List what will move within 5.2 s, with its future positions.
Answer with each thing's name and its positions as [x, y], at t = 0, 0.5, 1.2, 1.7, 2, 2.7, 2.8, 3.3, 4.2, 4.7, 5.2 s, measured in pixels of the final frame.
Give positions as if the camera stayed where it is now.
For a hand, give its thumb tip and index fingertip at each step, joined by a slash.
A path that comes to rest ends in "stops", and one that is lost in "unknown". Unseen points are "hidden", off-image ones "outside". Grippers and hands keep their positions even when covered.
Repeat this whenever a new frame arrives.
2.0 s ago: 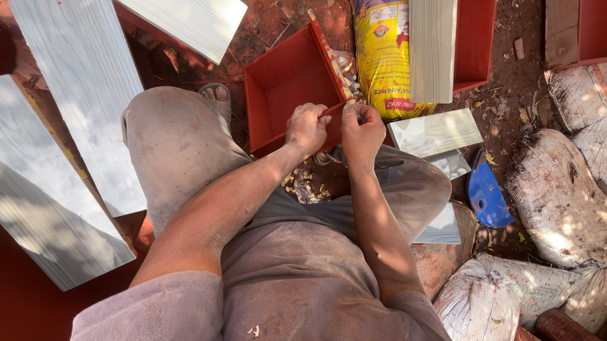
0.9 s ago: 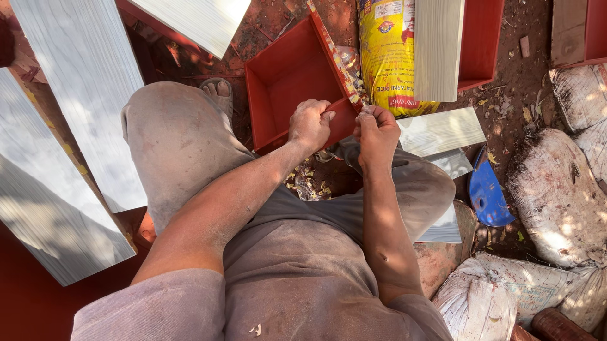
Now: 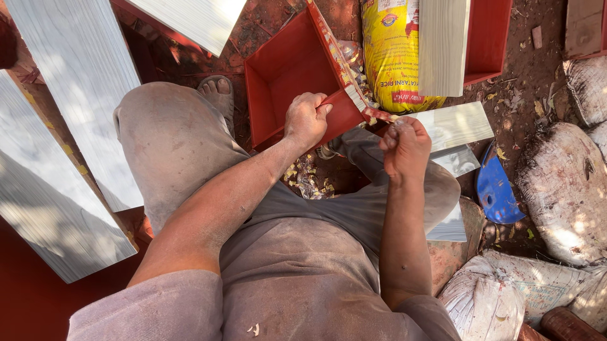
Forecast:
red drawer with wood-grain front: [302, 80] [307, 84] [309, 89] [308, 103] [309, 122] [305, 119] stops
paint-stained plastic film with yellow tape: hidden [346, 69] [346, 82] [343, 94] [349, 122] [342, 117] stops
red and yellow tape strip: [380, 116] [442, 153] [384, 155] [379, 163] [345, 161] hidden hidden hidden hidden hidden hidden
left hand: [329, 105]/[325, 99] [325, 108]/[322, 102] [315, 121]/[314, 116] [304, 88]/[293, 101] [311, 79]/[301, 98] [309, 79]/[296, 94] stops
right hand: [399, 122]/[399, 124] [475, 165]/[471, 168] [390, 150]/[391, 147] [382, 157]/[382, 154] [343, 166]/[343, 157] [319, 163]/[322, 158] [318, 162]/[322, 158] [314, 162]/[315, 156] [318, 158]/[318, 153] [312, 158]/[318, 156] [324, 156]/[331, 150]

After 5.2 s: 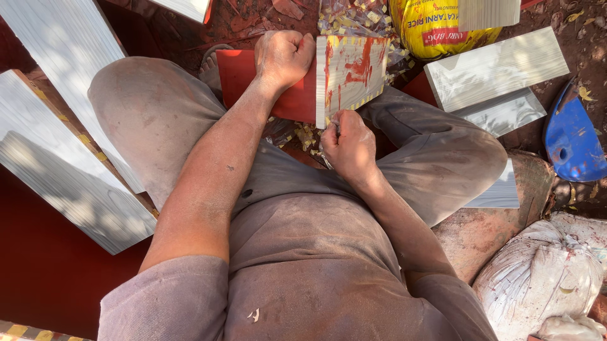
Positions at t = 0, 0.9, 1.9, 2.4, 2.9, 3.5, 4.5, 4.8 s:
paint-stained plastic film with yellow tape: [356, 74] [358, 77] [355, 78] [357, 77] [356, 75] [356, 71] [353, 71] [359, 59]
right hand: [331, 124]/[338, 117] [331, 126]/[336, 123] [372, 92]/[371, 97] [327, 116]/[333, 110] [349, 102]/[352, 101] [344, 93]/[343, 94] [352, 80]/[350, 77] [339, 76]/[345, 68]

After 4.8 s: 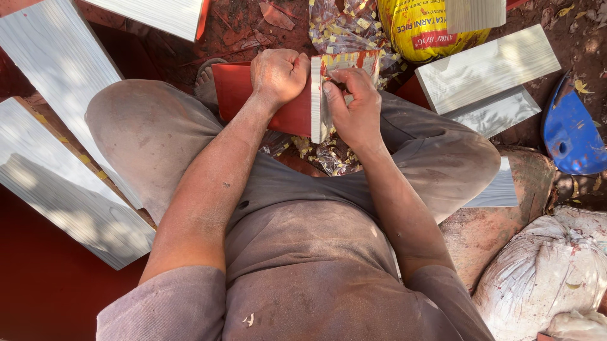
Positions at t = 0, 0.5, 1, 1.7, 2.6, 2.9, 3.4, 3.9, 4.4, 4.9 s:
red drawer with wood-grain front: [305, 96] [304, 95] [305, 94] [302, 95] [307, 80] [308, 77] [306, 78] [305, 76] [302, 79] [293, 78]
paint-stained plastic film with yellow tape: [347, 68] [343, 70] [342, 70] [350, 83] [342, 77] [341, 76] [351, 89] [355, 88] [346, 87] [364, 103]
left hand: [304, 55]/[294, 72] [305, 55]/[294, 73] [303, 55]/[293, 72] [296, 52]/[286, 69] [301, 58]/[271, 38] [295, 57]/[275, 36] [294, 55]/[276, 37] [293, 57]/[275, 32] [298, 68]/[274, 35] [295, 68]/[273, 35]
right hand: [329, 86]/[334, 77] [338, 76]/[338, 71] [339, 71]/[337, 69] [322, 98]/[327, 94] [300, 85]/[303, 83] [311, 87]/[308, 86] [365, 103]/[364, 106] [383, 109]/[400, 87] [325, 93]/[326, 91] [381, 110]/[381, 112]

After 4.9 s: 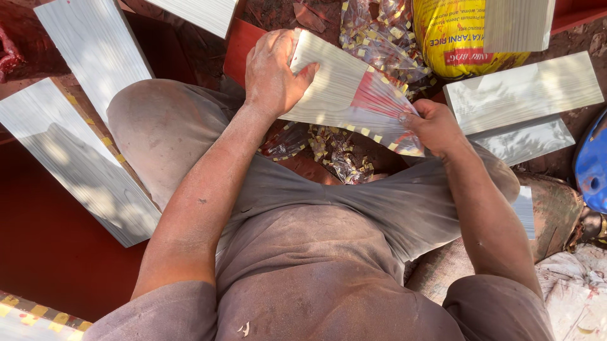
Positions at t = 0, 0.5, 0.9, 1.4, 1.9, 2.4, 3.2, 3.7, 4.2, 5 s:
red drawer with wood-grain front: [311, 78] [318, 78] [319, 78] [316, 76] [316, 76] [320, 76] [332, 86] [334, 90] [326, 88] [328, 85]
paint-stained plastic film with yellow tape: [384, 109] [428, 123] [428, 122] [396, 107] [408, 111] [432, 113] [423, 94] [397, 129] [404, 110] [360, 104]
left hand: [314, 68]/[295, 33] [310, 65]/[291, 32] [306, 62]/[291, 35] [304, 61]/[289, 38] [305, 57]/[288, 35] [302, 57]/[285, 32] [319, 92]/[309, 62] [334, 125]/[327, 89] [334, 119]/[330, 82] [331, 106]/[318, 79]
right hand: [401, 117]/[401, 119] [465, 139]/[466, 141] [478, 130]/[487, 101] [375, 112]/[392, 109] [415, 118]/[422, 117] [453, 114]/[465, 115] [437, 101]/[434, 87] [396, 121]/[393, 114] [363, 128]/[357, 106] [374, 103]/[366, 106]

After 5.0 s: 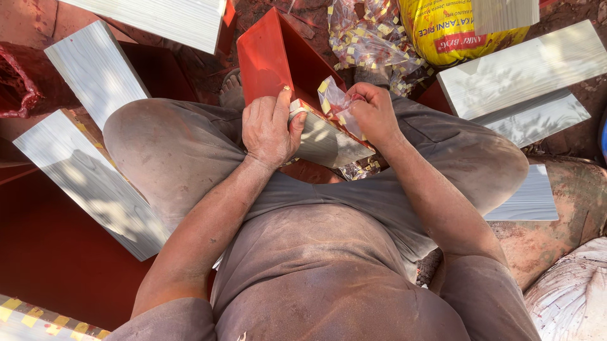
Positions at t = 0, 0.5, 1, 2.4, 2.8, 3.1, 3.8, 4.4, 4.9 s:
red drawer with wood-grain front: [299, 93] [298, 82] [298, 79] [290, 84] stops
paint-stained plastic film with yellow tape: [340, 106] [333, 130] stops
right hand: [353, 103]/[346, 107] [308, 106]/[301, 100] [307, 103]/[304, 103] [317, 100]/[316, 102] [306, 100]/[309, 107] [322, 100]/[321, 104] [322, 109]/[321, 108] [318, 103]/[320, 101] [309, 100]/[307, 99]

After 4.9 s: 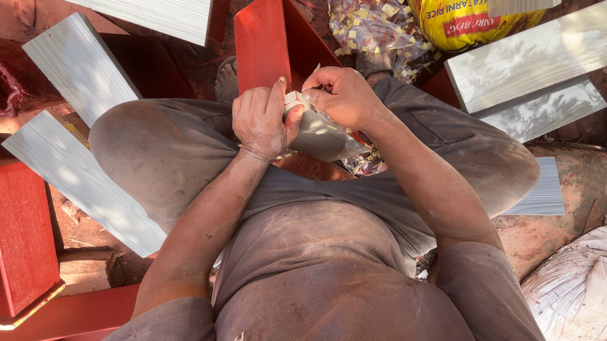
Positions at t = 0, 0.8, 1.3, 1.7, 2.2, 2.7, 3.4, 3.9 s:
red drawer with wood-grain front: [291, 81] [291, 79] [290, 91] [290, 100] [295, 102] [299, 89] [325, 86] [325, 98]
paint-stained plastic film with yellow tape: [338, 131] [342, 132] [378, 116] [358, 113] [389, 103] [432, 85] [562, 68] [573, 49]
left hand: [303, 105]/[282, 79] [304, 102]/[283, 77] [305, 103]/[284, 81] [306, 103]/[281, 82] [309, 99]/[280, 86] [302, 88]/[271, 81] [291, 74]/[261, 77] [289, 76]/[261, 79]
right hand: [309, 96]/[307, 95] [318, 101]/[320, 104] [367, 92]/[366, 99] [365, 88]/[361, 87] [404, 75]/[401, 71] [461, 58]/[455, 58] outside outside

